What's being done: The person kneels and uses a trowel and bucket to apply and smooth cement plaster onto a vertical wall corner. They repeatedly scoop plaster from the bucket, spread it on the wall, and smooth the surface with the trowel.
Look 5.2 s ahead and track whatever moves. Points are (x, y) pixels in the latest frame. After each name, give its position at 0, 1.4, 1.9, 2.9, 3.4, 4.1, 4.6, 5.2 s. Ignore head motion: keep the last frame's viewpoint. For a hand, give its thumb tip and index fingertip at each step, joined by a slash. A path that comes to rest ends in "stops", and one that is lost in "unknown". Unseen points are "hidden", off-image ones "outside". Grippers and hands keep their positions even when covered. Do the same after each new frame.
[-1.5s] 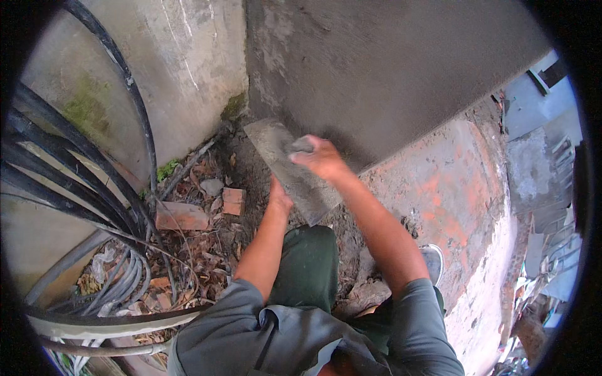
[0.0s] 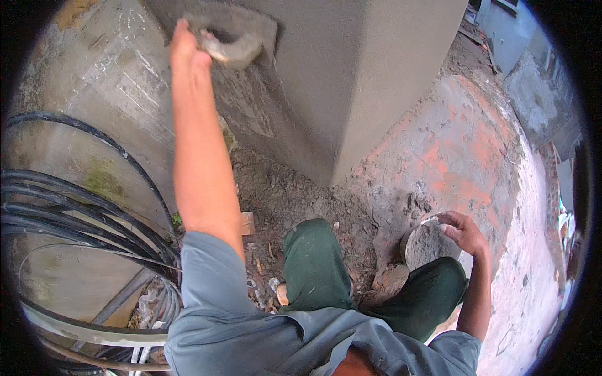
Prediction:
rectangular plastering float: (229, 34) (270, 29) (288, 150) (262, 185) (290, 189) (255, 145) (252, 124) (250, 169)
left hand: (182, 22)/(194, 20) outside (269, 141)/(269, 146) (244, 180)/(257, 185) (274, 184)/(287, 187) (238, 141)/(248, 143) (233, 120)/(241, 126) (225, 159)/(236, 163)
right hand: (443, 230)/(439, 220) (439, 220)/(435, 215) (447, 229)/(445, 224) (448, 234)/(447, 232) (455, 238)/(453, 236) (454, 239)/(453, 236) (452, 236)/(451, 232) (429, 243)/(435, 237)

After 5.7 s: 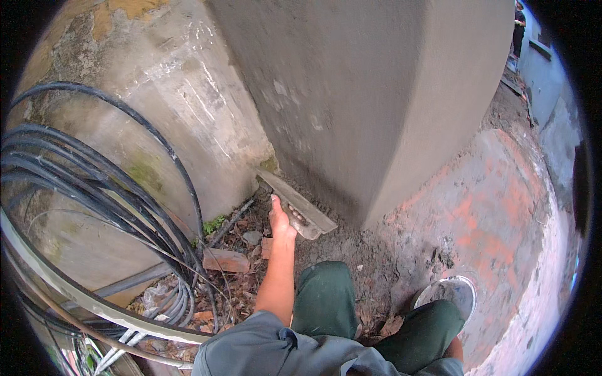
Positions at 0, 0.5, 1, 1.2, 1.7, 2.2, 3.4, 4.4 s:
rectangular plastering float: (298, 205) (315, 221) (333, 230) (332, 225) (286, 151) (290, 117) (279, 87) (280, 204)
left hand: (273, 195)/(287, 194) (296, 217)/(313, 210) (311, 220)/(327, 216) (309, 212)/(326, 209) (263, 147)/(277, 143) (264, 111)/(274, 114) (249, 75)/(255, 81) (253, 198)/(267, 195)
right hand: (429, 305)/(436, 299) (458, 271)/(456, 261) (303, 174)/(316, 157) (290, 179)/(298, 162) (387, 230)/(390, 214) (419, 270)/(420, 255) (461, 278)/(460, 273) (436, 314)/(435, 309)

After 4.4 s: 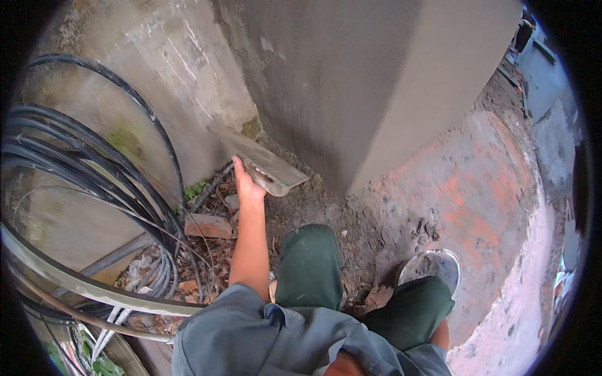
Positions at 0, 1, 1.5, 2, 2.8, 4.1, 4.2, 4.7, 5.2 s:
rectangular plastering float: (262, 162) (300, 171) (289, 130) (283, 104) (254, 115) (296, 184) (292, 175) (295, 146) (284, 87)
left hand: (234, 156)/(249, 152) (280, 163)/(298, 160) (271, 125)/(280, 130) (262, 97)/(270, 102) (227, 99)/(236, 105) (280, 176)/(298, 173) (275, 168)/(294, 165) (277, 139)/(288, 144) (254, 67)/(264, 73)
right hand: (421, 284)/(419, 279) (297, 151)/(300, 140) (433, 263)/(435, 253) (458, 271)/(458, 264) (407, 276)/(420, 263) (298, 185)/(301, 170) (323, 197)/(324, 179) (465, 311)/(468, 306) (462, 283)/(461, 279)

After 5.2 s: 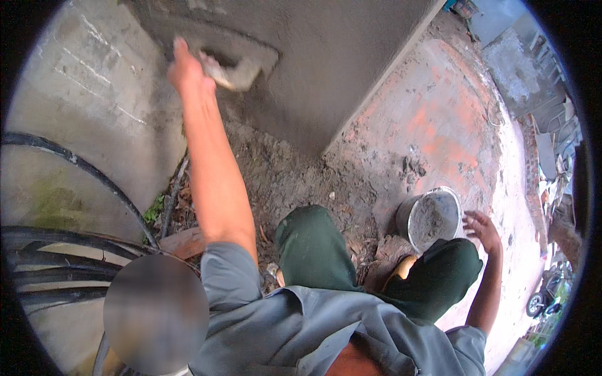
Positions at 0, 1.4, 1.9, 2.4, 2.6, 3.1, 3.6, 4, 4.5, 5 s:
rectangular plastering float: (224, 56) (278, 166) (280, 148) (257, 105) (247, 77) outside (257, 80) (265, 92) (433, 167) (445, 173)
left hand: (181, 43)/(195, 47) (258, 159)/(273, 161) (257, 144)/(274, 143) (232, 99)/(238, 102) (224, 67)/(233, 72) outside (243, 69)/(241, 76) (234, 82)/(226, 86) (428, 177)/(421, 161) (442, 179)/(436, 171)
right hand: (469, 220)/(466, 215) (469, 224)/(463, 222) (472, 229)/(466, 225) (467, 219)/(461, 214) (464, 214)/(458, 207) (461, 207)/(454, 200) (463, 206)/(455, 198) (474, 204)/(469, 201) (460, 246)/(460, 250) (421, 256)/(422, 260)

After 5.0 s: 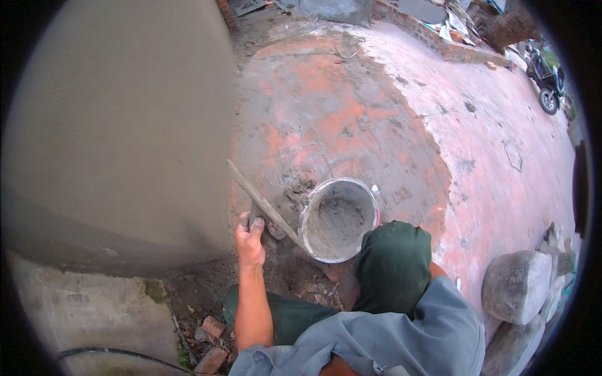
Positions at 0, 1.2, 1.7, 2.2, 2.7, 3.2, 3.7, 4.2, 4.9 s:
rectangular plastering float: (266, 207) (291, 167) (281, 186) (255, 171) (261, 175) (277, 218) (286, 225) (285, 224) (279, 220)
pointed trowel with wooden handle: hidden (353, 212) (316, 159) (334, 165) (351, 211) (356, 215) (356, 215) (352, 203) (349, 210)
left hand: (261, 219)/(260, 213) (296, 189)/(285, 175) (280, 201)/(272, 184) (262, 186)/(252, 174) (261, 194)/(252, 182) (272, 221)/(266, 219) (279, 224)/(271, 224) (276, 223)/(270, 221) (262, 221)/(267, 214)
right hand: (393, 230)/(400, 229) (368, 206)/(377, 217) (355, 164)/(356, 193) (356, 169)/(360, 193) (377, 211)/(384, 212) (374, 217)/(370, 206) (373, 218)/(377, 210) (370, 208)/(373, 204) (381, 215)/(373, 211)

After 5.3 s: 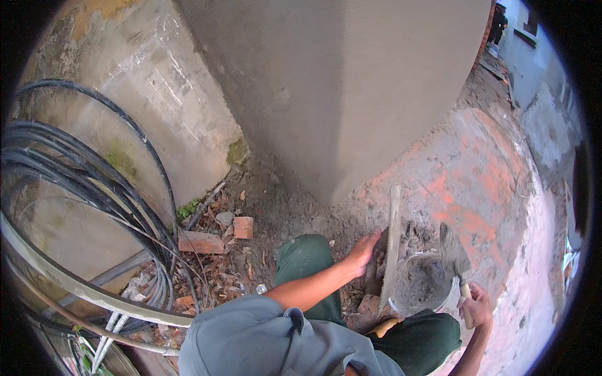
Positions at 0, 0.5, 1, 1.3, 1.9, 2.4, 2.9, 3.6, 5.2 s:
rectangular plastering float: (389, 249) (345, 228) (261, 138) (249, 87) (262, 9) (284, 119) (433, 225) (389, 230) (372, 319)
pointed trowel with wooden handle: (456, 263) (378, 182) (413, 215) (417, 220) (407, 217) (424, 222) (468, 265) (460, 265) (423, 300)
left hand: (376, 228)/(387, 237) (333, 220)/(352, 216) (233, 134)/(249, 123) (224, 79)/(235, 83) (257, 6)/(243, 6) (286, 150)/(278, 134) (422, 239)/(423, 222) (384, 209)/(396, 217) (359, 330)/(359, 315)
right hand: (462, 300)/(460, 292) (407, 242)/(407, 213) (427, 257)/(430, 241) (430, 259)/(432, 248) (422, 250)/(421, 240) (435, 262)/(436, 253) (468, 296)/(467, 284) (459, 301)/(459, 297) (443, 324)/(447, 321)

